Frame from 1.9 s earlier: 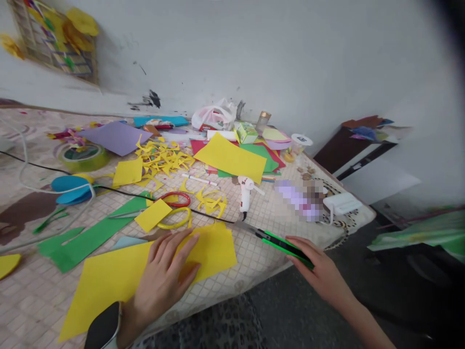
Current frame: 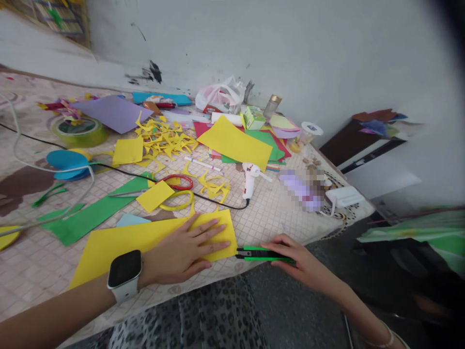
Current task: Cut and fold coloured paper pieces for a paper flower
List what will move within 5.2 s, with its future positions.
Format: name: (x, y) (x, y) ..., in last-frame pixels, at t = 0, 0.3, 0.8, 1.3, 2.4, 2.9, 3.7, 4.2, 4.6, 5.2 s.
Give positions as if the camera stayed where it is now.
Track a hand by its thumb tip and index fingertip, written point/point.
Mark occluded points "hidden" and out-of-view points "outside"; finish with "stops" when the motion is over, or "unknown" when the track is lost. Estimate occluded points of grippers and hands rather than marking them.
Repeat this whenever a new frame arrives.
green utility knife: (260, 254) (262, 258) (256, 262) (243, 264) (220, 271) (219, 271) (246, 261) (243, 263) (234, 265) (210, 273)
long folded yellow paper: (156, 242) (156, 243) (157, 243) (157, 242) (164, 235) (174, 242) (202, 237) stops
left hand: (211, 263)/(232, 247) (211, 264)/(231, 247) (210, 263)/(231, 248) (211, 261)/(230, 246) (210, 260)/(229, 242) (166, 282)/(191, 256) (185, 268)/(206, 252) stops
right hand: (273, 261)/(259, 247) (277, 266)/(263, 251) (273, 271)/(258, 255) (261, 272)/(247, 257) (238, 280)/(225, 263) (236, 281)/(223, 262) (261, 270)/(248, 254) (261, 273)/(247, 256) (252, 275)/(239, 257) (231, 285)/(218, 264)

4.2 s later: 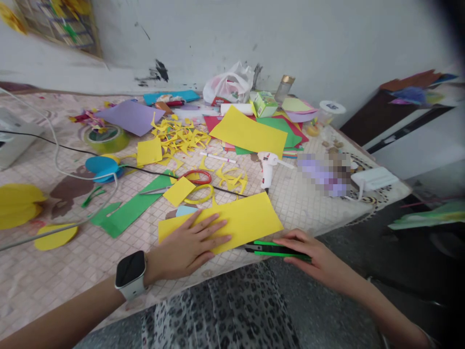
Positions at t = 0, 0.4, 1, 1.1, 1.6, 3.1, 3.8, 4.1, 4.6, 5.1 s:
green utility knife: (269, 249) (260, 250) (236, 256) (233, 258) (222, 264) (188, 274) (189, 276) (206, 285) (319, 196) (308, 204)
right hand: (287, 258)/(271, 243) (278, 260)/(263, 244) (258, 269)/(243, 251) (255, 270)/(240, 252) (242, 274)/(228, 257) (234, 278)/(218, 260) (235, 279)/(219, 263) (243, 293)/(227, 275) (321, 209)/(320, 202) (301, 214)/(297, 202)

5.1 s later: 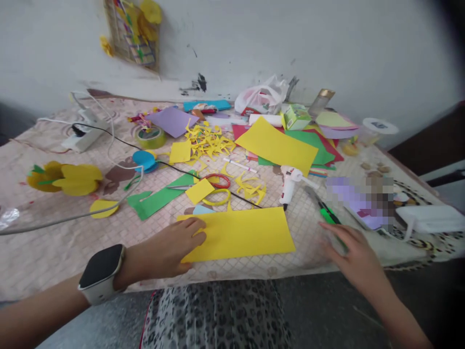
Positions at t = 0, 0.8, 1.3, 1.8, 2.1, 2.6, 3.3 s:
long folded yellow paper: (234, 234) (242, 233) (233, 236) (232, 230) (247, 265) (218, 248) (218, 249)
left hand: (189, 260)/(200, 246) (190, 240)/(190, 242) (204, 241)/(203, 237) (218, 244)/(227, 227) (205, 264)/(236, 248) (232, 281)/(242, 263) (221, 298)/(229, 287)
right hand: (321, 239)/(319, 225) (292, 249)/(284, 232) (296, 237)/(288, 237) (295, 239)/(289, 232) (291, 264)/(281, 219) (232, 242)/(232, 247) (228, 233)/(234, 242)

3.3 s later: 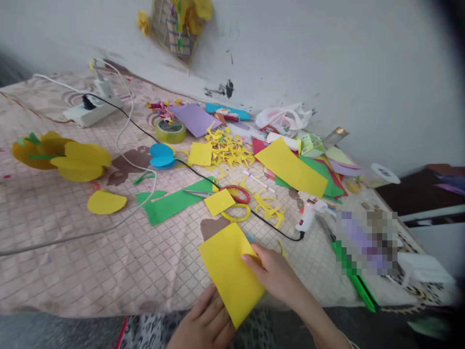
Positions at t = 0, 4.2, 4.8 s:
long folded yellow paper: (232, 271) (205, 232) (225, 209)
left hand: (233, 333)/(242, 320) (154, 231)/(163, 228) (230, 204)/(228, 207)
right hand: (245, 255)/(251, 265) (258, 223)/(253, 223) (247, 219)/(245, 215)

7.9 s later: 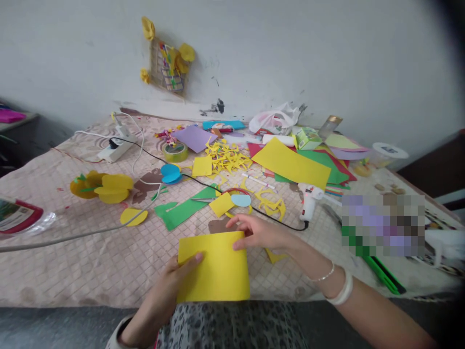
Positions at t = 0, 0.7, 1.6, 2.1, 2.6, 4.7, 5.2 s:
long folded yellow paper: (214, 268) (210, 271) (213, 276) (210, 275) (241, 293) (286, 321) (278, 337)
left hand: (207, 254)/(212, 253) (197, 268)/(197, 261) (197, 278)/(197, 272) (191, 279)/(195, 272) (214, 282)/(218, 260) unknown
right hand: (232, 248)/(227, 231) (235, 257)/(232, 250) (239, 233)/(232, 236) (240, 249)/(256, 264) (256, 282)/(276, 299) (321, 324)/outside (287, 338)/(297, 348)

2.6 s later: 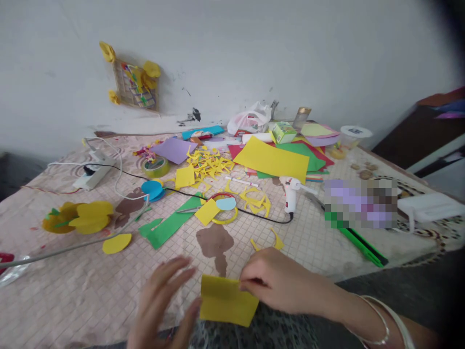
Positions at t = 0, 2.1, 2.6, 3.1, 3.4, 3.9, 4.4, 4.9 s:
long folded yellow paper: (228, 302) (268, 321) (261, 341) (193, 247) (220, 258) (220, 259) (218, 238) (220, 245)
light blue paper petal: (226, 204) (226, 204) (226, 204) (226, 204) (226, 204) (225, 203) (216, 192) (216, 192)
red and yellow handled scissors: (219, 207) (219, 207) (219, 207) (219, 207) (219, 207) (218, 208) (212, 199) (212, 199)
small yellow paper rectangle: (207, 212) (207, 212) (207, 212) (207, 212) (207, 212) (206, 212) (201, 205) (201, 205)
curved yellow paper offcut: (272, 243) (272, 243) (272, 243) (264, 252) (256, 239) hidden hidden hidden
tangle of yellow paper scraps: (256, 201) (256, 201) (256, 201) (256, 201) (256, 201) (256, 201) (253, 202) (240, 187)
right hand: (242, 287)/(262, 300) (300, 318)/(307, 342) (269, 339)/(280, 348) (269, 258)/(269, 260) (265, 256)/(263, 258) (232, 222)/(231, 219) (242, 191)/(242, 191) (248, 191)/(241, 180)

